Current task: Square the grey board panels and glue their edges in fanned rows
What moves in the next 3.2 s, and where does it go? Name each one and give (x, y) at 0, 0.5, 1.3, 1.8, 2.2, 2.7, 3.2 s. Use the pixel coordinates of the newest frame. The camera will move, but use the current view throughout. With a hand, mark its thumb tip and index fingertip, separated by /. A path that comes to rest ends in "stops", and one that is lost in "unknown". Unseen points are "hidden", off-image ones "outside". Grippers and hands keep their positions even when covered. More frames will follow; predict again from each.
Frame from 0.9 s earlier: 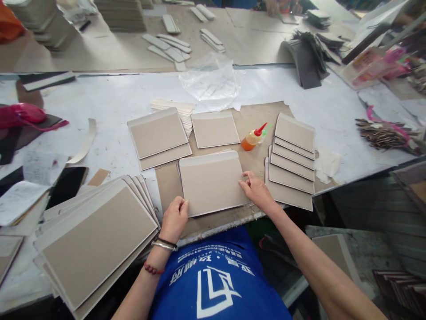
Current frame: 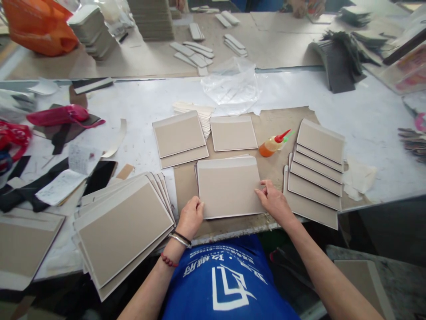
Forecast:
left hand: (202, 204)/(200, 209) (202, 204)/(200, 209) (201, 204)/(201, 209) (202, 205)/(201, 210) (203, 206)/(200, 206) (204, 207)/(209, 196) (200, 208)/(216, 199)

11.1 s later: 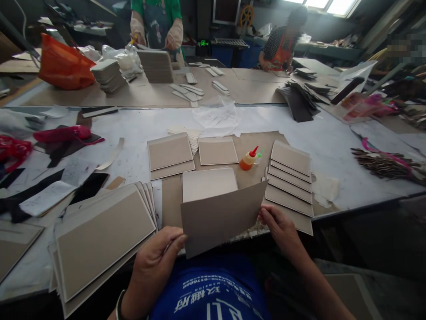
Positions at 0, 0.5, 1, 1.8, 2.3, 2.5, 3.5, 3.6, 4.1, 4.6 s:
grey board panel: (222, 219) (213, 197) stops
left hand: (186, 240)/(187, 241) (188, 198)/(187, 202) stops
right hand: (262, 212)/(258, 210) (241, 195)/(241, 198) (238, 196)/(239, 199) stops

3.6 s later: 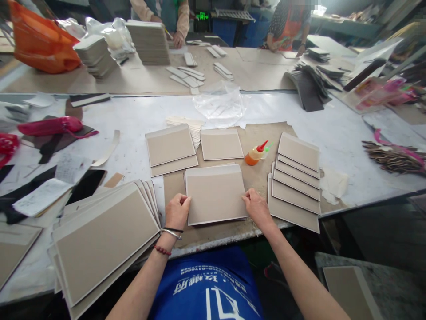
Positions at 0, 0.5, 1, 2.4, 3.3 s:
left hand: (189, 198)/(189, 202) (188, 198)/(189, 202) (189, 198)/(189, 202) (188, 199)/(187, 202) (206, 210)/(202, 193)

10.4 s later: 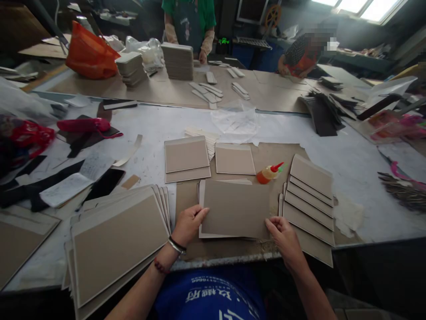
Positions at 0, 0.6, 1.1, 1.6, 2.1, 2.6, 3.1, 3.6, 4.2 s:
left hand: (207, 209)/(200, 221) (203, 213)/(202, 221) stops
right hand: (265, 220)/(268, 222) (256, 216)/(259, 218) stops

